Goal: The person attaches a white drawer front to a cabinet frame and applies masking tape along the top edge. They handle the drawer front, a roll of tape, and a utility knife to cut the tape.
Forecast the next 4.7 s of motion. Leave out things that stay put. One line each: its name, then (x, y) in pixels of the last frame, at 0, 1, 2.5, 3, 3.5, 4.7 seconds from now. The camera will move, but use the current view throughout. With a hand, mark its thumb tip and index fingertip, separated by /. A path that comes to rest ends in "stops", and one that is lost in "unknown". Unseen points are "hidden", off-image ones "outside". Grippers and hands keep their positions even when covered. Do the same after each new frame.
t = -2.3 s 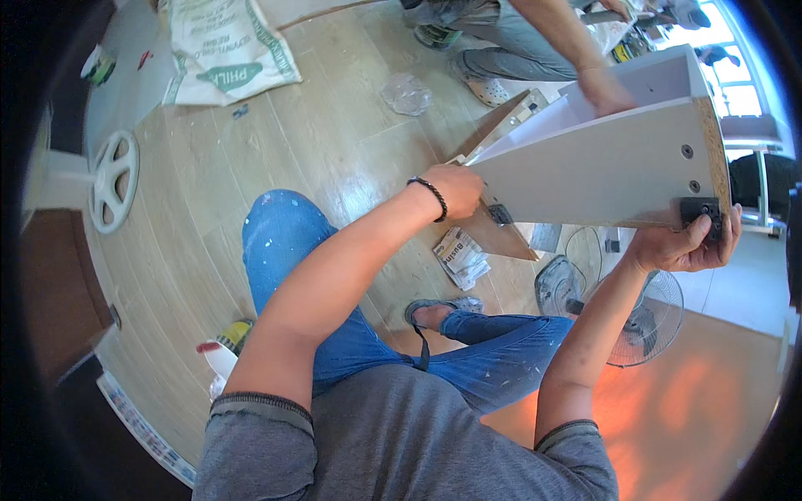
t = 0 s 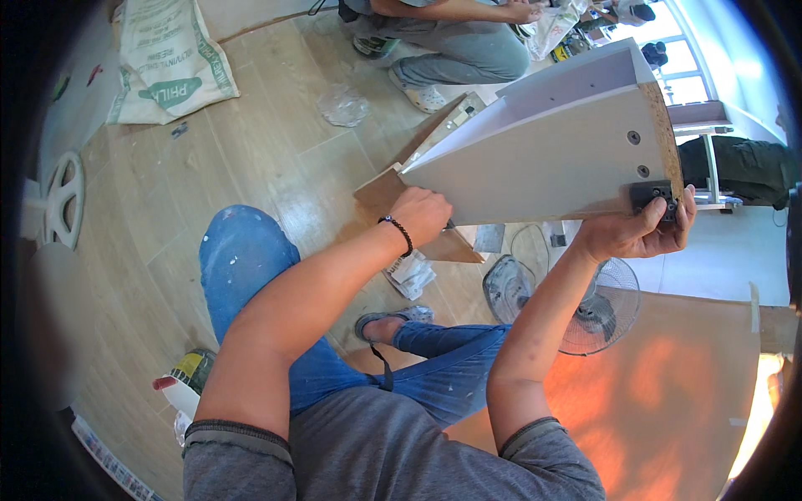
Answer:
right hand: (663, 203)/(677, 208) (650, 193)/(671, 201) (651, 192)/(671, 202) (653, 192)/(672, 200) (670, 203)/(685, 208) (690, 206)/(693, 190)

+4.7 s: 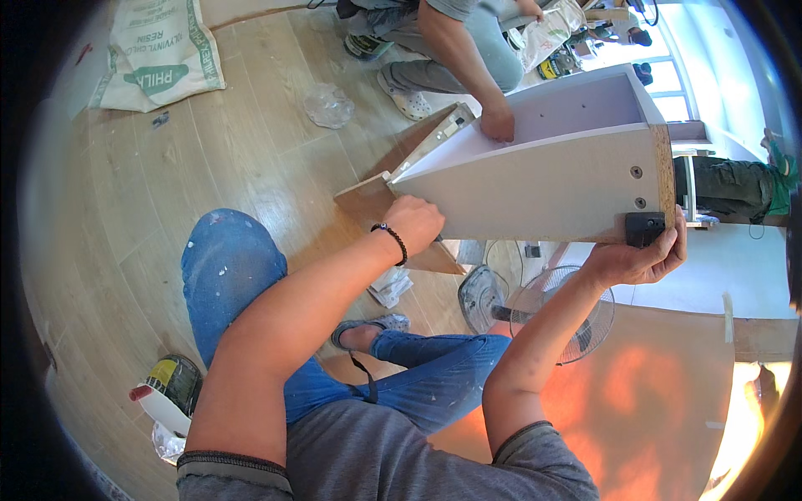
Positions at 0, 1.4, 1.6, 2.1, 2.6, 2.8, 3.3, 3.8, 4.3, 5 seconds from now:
white drawer with dark handle: (551, 163) (581, 167) (582, 166) (581, 167) (589, 171) (613, 183) (639, 190) (632, 175) (648, 179) (646, 175)
left hand: (427, 231)/(423, 229) (428, 232)/(413, 229) (426, 233)/(414, 228) (428, 233)/(413, 228) (425, 234)/(411, 227) (421, 232)/(406, 221) (405, 224)/(386, 215) (389, 219)/(393, 206) (408, 226)/(417, 209) (403, 227)/(398, 214)
right hand: (676, 234)/(679, 219) (666, 233)/(670, 218) (665, 232)/(670, 219) (665, 232)/(671, 219) (663, 231)/(668, 216) (657, 222)/(662, 211) (638, 199)/(660, 205) (631, 210)/(652, 217) (629, 208)/(647, 215) (625, 207)/(650, 214)

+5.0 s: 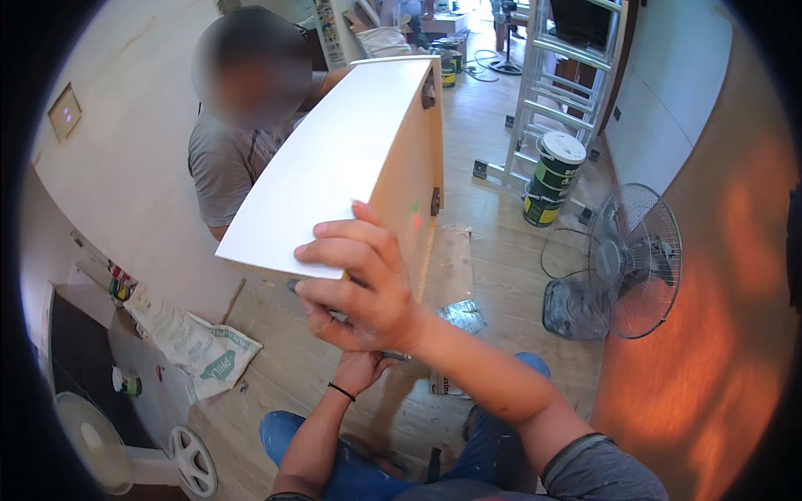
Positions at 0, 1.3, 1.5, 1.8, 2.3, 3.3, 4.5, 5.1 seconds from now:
white drawer with dark handle: (357, 194) (259, 265) (259, 265) (259, 265) (259, 265) (347, 311) (453, 275) (422, 306)
left hand: (394, 359)/(388, 351) (422, 388)/(412, 374) (420, 389)/(408, 376) (418, 390)/(405, 376) (416, 396)/(404, 380) (395, 386)/(384, 373) (373, 351)/(367, 351) (371, 354)/(367, 353)
right hand: (314, 297)/(308, 287) (516, 228)/(519, 216) (538, 227)/(536, 223) (546, 228)/(544, 230) (556, 221)/(556, 210) (506, 167)/(485, 157) unknown

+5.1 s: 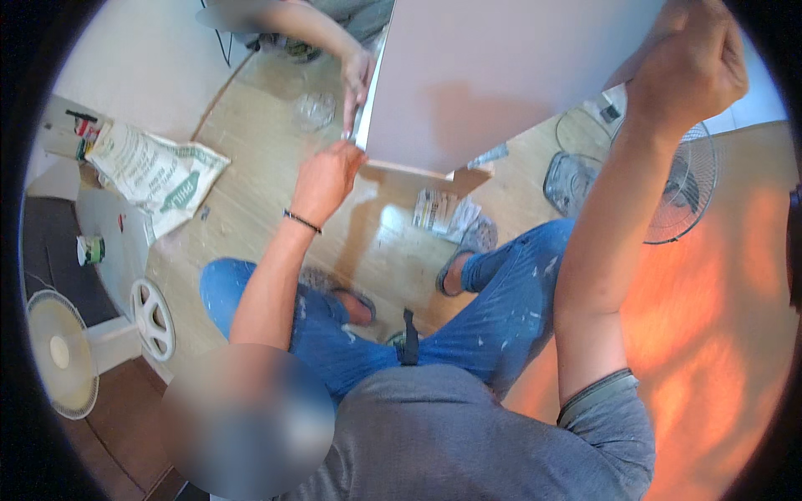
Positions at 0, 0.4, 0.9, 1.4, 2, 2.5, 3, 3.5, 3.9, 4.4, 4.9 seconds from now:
white drawer with dark handle: (489, 69) outside outside outside (477, 37) (402, 26) (407, 28) (433, 71) (373, 49) (410, 91) (452, 79)
left hand: (363, 158)/(355, 157) (353, 149)/(351, 142) (342, 168)/(327, 154) (355, 182)/(366, 158) (370, 184)/(389, 169) (358, 181)/(377, 165) (335, 200)/(345, 180) unknown

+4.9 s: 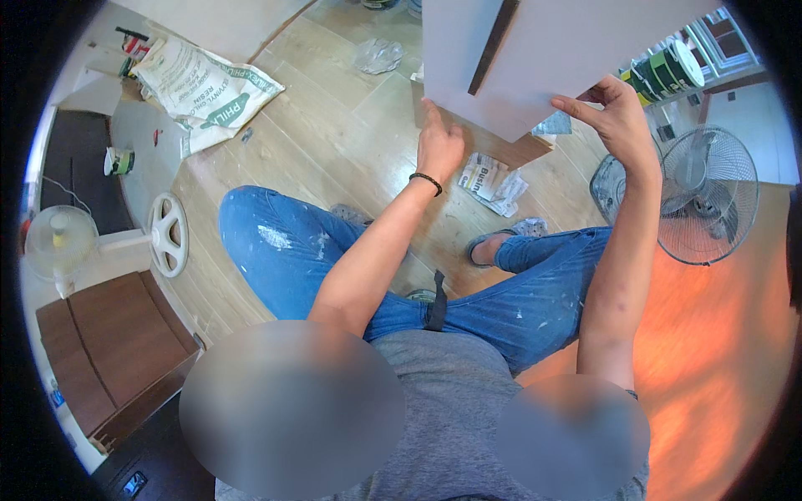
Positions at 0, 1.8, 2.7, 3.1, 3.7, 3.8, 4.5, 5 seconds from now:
white drawer with dark handle: (533, 50) (572, 30) (564, 6) (564, 7) (561, 7) (563, 8) stops
left hand: (455, 124)/(422, 99) (437, 98)/(427, 98) (440, 97)/(443, 94) (442, 97)/(447, 96) (439, 100)/(440, 97) (438, 99)/(437, 97) (439, 104)/(431, 102) (439, 94)/(441, 93)
right hand: (557, 103)/(566, 91) (606, 113)/(609, 98) (613, 124)/(620, 107) (620, 126)/(621, 106) (613, 122)/(616, 104) (614, 123)/(616, 105) (607, 119)/(612, 104) (607, 120)/(614, 104)

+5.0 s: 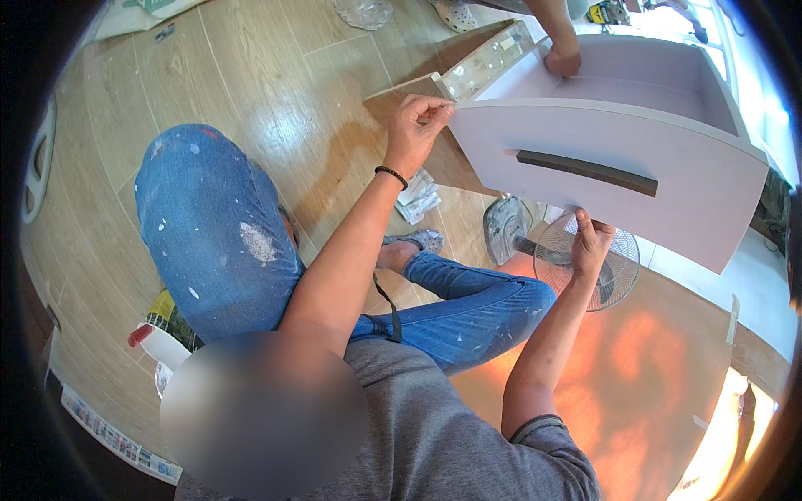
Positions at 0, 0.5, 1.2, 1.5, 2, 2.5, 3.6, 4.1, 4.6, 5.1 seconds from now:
white drawer with dark handle: (610, 135) (610, 136) (610, 136) (610, 135) (609, 137) (610, 136) (611, 137) (575, 132) (585, 132) (584, 132)
left hand: (448, 109)/(446, 106) (444, 108)/(445, 107) (442, 109)/(445, 107) (449, 109)/(449, 106) (437, 107)/(436, 106) (442, 113)/(439, 109) (449, 106)/(448, 105) (466, 54)/(465, 42) (412, 105)/(413, 85) (427, 112)/(436, 94)
right hand: (577, 213)/(586, 204) (577, 211)/(585, 203) (577, 210)/(583, 204) (577, 210)/(583, 203) (576, 211)/(583, 202) (576, 211)/(584, 203) (578, 211)/(583, 201) (581, 192)/(583, 185) (558, 189)/(564, 180) (552, 190)/(559, 183)

